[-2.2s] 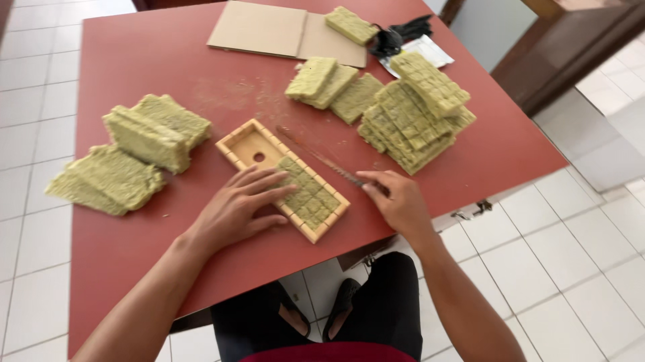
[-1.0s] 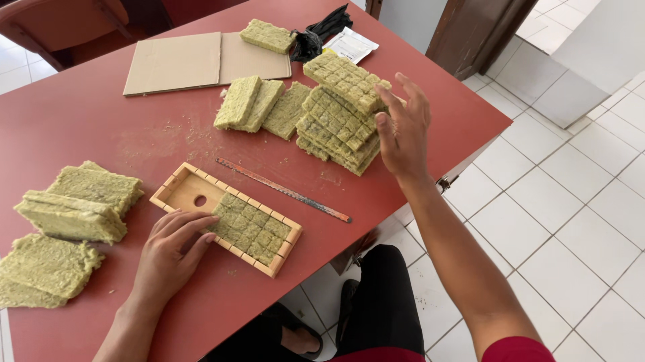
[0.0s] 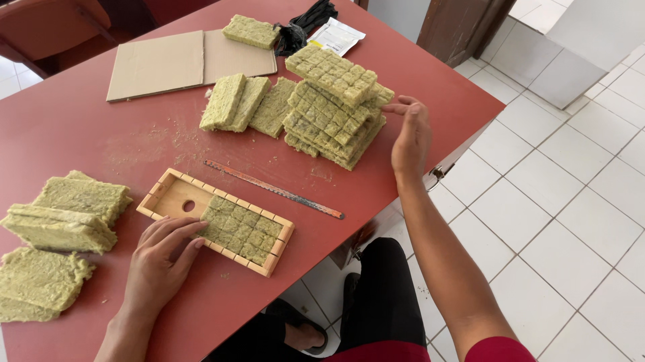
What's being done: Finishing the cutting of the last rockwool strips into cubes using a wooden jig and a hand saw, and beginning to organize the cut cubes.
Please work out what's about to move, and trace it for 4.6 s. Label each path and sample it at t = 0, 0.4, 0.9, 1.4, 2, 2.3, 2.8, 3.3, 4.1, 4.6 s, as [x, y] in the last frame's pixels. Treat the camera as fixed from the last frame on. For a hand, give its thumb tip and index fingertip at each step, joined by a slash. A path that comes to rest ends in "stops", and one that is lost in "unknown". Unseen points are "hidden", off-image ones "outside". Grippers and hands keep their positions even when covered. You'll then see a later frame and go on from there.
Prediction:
grid-scored rockwool slab: [240, 230] [240, 230] [240, 230] [240, 230] [240, 230] [240, 230] [240, 230] [240, 230] [249, 231] [219, 223]
left hand: [200, 239]/[206, 224] [203, 239]/[206, 226] [200, 239]/[206, 227] [201, 238]/[205, 227] [199, 239]/[204, 228] [199, 239]/[204, 228] [199, 240]/[203, 229] [200, 241]/[204, 229] [229, 204]/[216, 214] [196, 201]/[197, 188]
right hand: [417, 106]/[384, 109] [421, 111]/[384, 123] [396, 115]/[367, 136] [393, 111]/[372, 144] [406, 108]/[375, 129] [398, 110]/[371, 133] [391, 112]/[377, 136] [388, 113]/[394, 149] [254, 288]/[255, 212] [265, 292]/[265, 207]

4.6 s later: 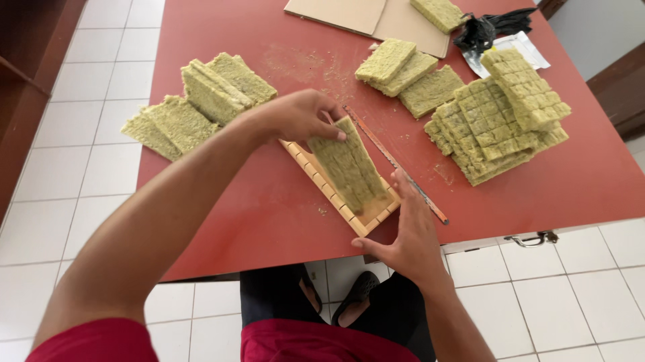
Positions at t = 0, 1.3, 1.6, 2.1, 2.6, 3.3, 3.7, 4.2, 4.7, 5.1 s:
slotted wooden jig: [338, 169] [332, 163] [329, 163] [332, 165] [333, 162] [334, 162] [335, 163] [334, 162] [334, 159] [335, 152]
grid-scored rockwool slab: [348, 164] [514, 79] [521, 74] stops
rectangular rockwool slab: [386, 60] [386, 60] [386, 60] [391, 41] [353, 159] [340, 163] [318, 157] [336, 169] [342, 175] [329, 140]
left hand: [345, 135]/[343, 124] [320, 150]/[327, 137] [318, 150]/[324, 139] [323, 190]/[321, 163] [323, 187]/[307, 151] [315, 184]/[316, 143] [317, 182]/[310, 140] [316, 181]/[310, 140] [315, 179]/[307, 144] [315, 173]/[304, 141]
right hand: [353, 243]/[398, 172] [527, 47]/[562, 19] [360, 39]/[405, 21] [375, 53]/[420, 33] [360, 203]/[368, 146] [353, 199]/[350, 166] [321, 182]/[312, 150] [329, 207]/[331, 147] [327, 159]/[318, 142] [349, 153]/[341, 131]

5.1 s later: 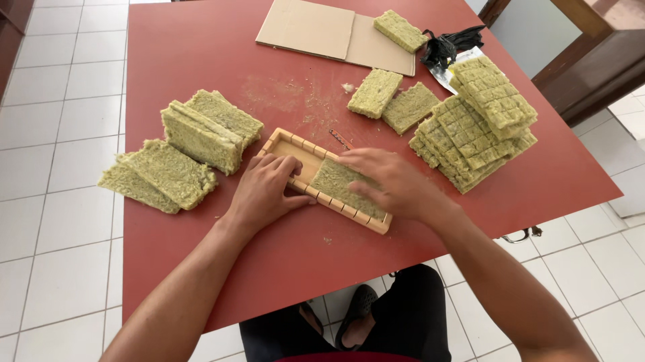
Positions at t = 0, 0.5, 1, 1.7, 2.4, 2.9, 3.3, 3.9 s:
orange hacksaw blade: [383, 177] [381, 170] [377, 164] [381, 152] [344, 183] [336, 191] [331, 192] [331, 188]
left hand: [310, 203]/[296, 174] [315, 217]/[304, 182] [308, 220]/[303, 156] [302, 214]/[296, 154] [320, 211]/[305, 175] [320, 212]/[305, 174] [319, 211]/[306, 174] [320, 209]/[312, 173]
right hand: [349, 184]/[335, 162] [415, 204]/[413, 192] [417, 188]/[415, 179] [420, 173]/[416, 167] [378, 214]/[361, 182] [354, 228]/[341, 198] [349, 231]/[338, 202] [350, 234]/[339, 204]

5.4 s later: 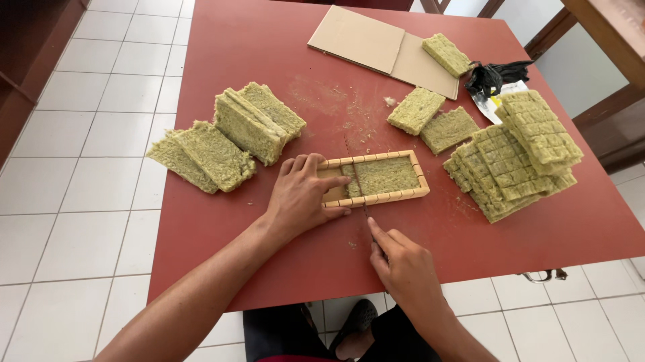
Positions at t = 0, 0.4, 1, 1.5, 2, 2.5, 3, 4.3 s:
orange hacksaw blade: [364, 204] [385, 188] [382, 200] [378, 201] [377, 203] [377, 207] [392, 194] [386, 200]
left hand: [349, 212]/[347, 180] [352, 216]/[349, 178] [356, 209]/[364, 183] [356, 209]/[364, 184] [356, 209]/[364, 184] [356, 209]/[363, 185] [354, 210]/[363, 186] [365, 210]/[377, 183]
right hand: [378, 247]/[370, 218] [390, 231]/[387, 199] [394, 236]/[387, 210] [390, 237]/[382, 211] [386, 237]/[380, 212] [387, 241]/[382, 215] [398, 232]/[396, 202] [400, 241]/[393, 215]

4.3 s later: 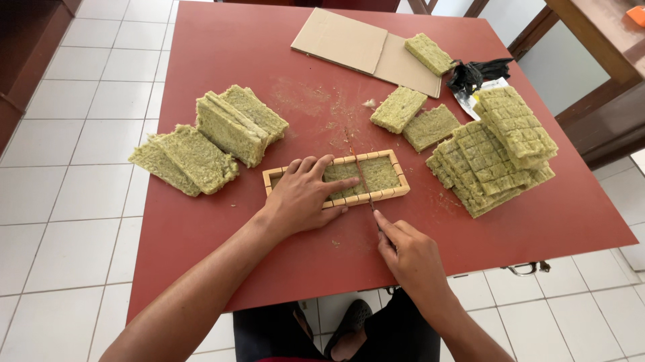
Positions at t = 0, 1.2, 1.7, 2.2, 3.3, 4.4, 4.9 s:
slotted wooden jig: [336, 182] [333, 185] [329, 187] [328, 188] [321, 190] stops
orange hacksaw blade: [369, 196] [383, 188] [377, 198] [373, 198] [396, 190] [379, 202] [378, 202]
right hand: [384, 236]/[376, 211] [393, 223]/[387, 196] [391, 234]/[384, 210] [385, 236]/[379, 213] [408, 228]/[403, 202] [391, 239]/[384, 217] [389, 240]/[384, 215]

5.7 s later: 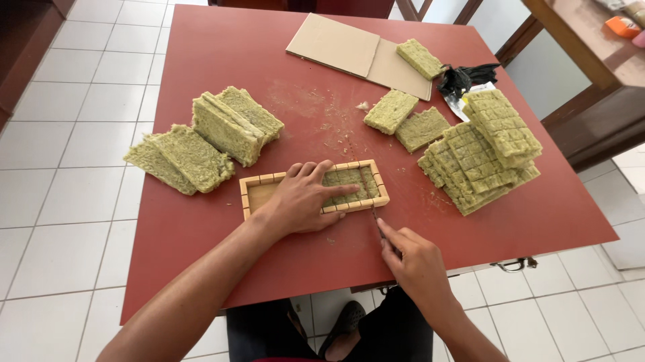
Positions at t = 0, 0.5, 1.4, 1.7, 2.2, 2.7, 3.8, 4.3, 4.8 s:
slotted wooden jig: [314, 192] [323, 196] [346, 185] stops
orange hacksaw blade: [374, 210] [407, 211] [378, 219] [375, 222] [374, 223] [373, 224] [377, 230] [395, 209] [388, 215]
left hand: [344, 213]/[358, 189] [310, 226]/[309, 187] [330, 188]/[330, 189] [330, 186]/[330, 189] [328, 188]/[329, 184] [336, 199]/[340, 192] [335, 196]/[340, 195] [335, 212]/[343, 190] [345, 218]/[357, 206]
right hand: [386, 243]/[379, 219] [422, 243]/[419, 220] [403, 257]/[395, 237] [402, 259]/[392, 239] [399, 260]/[391, 240] [399, 261]/[389, 240] [405, 270]/[393, 248] [420, 251]/[413, 230] [414, 253]/[404, 233]

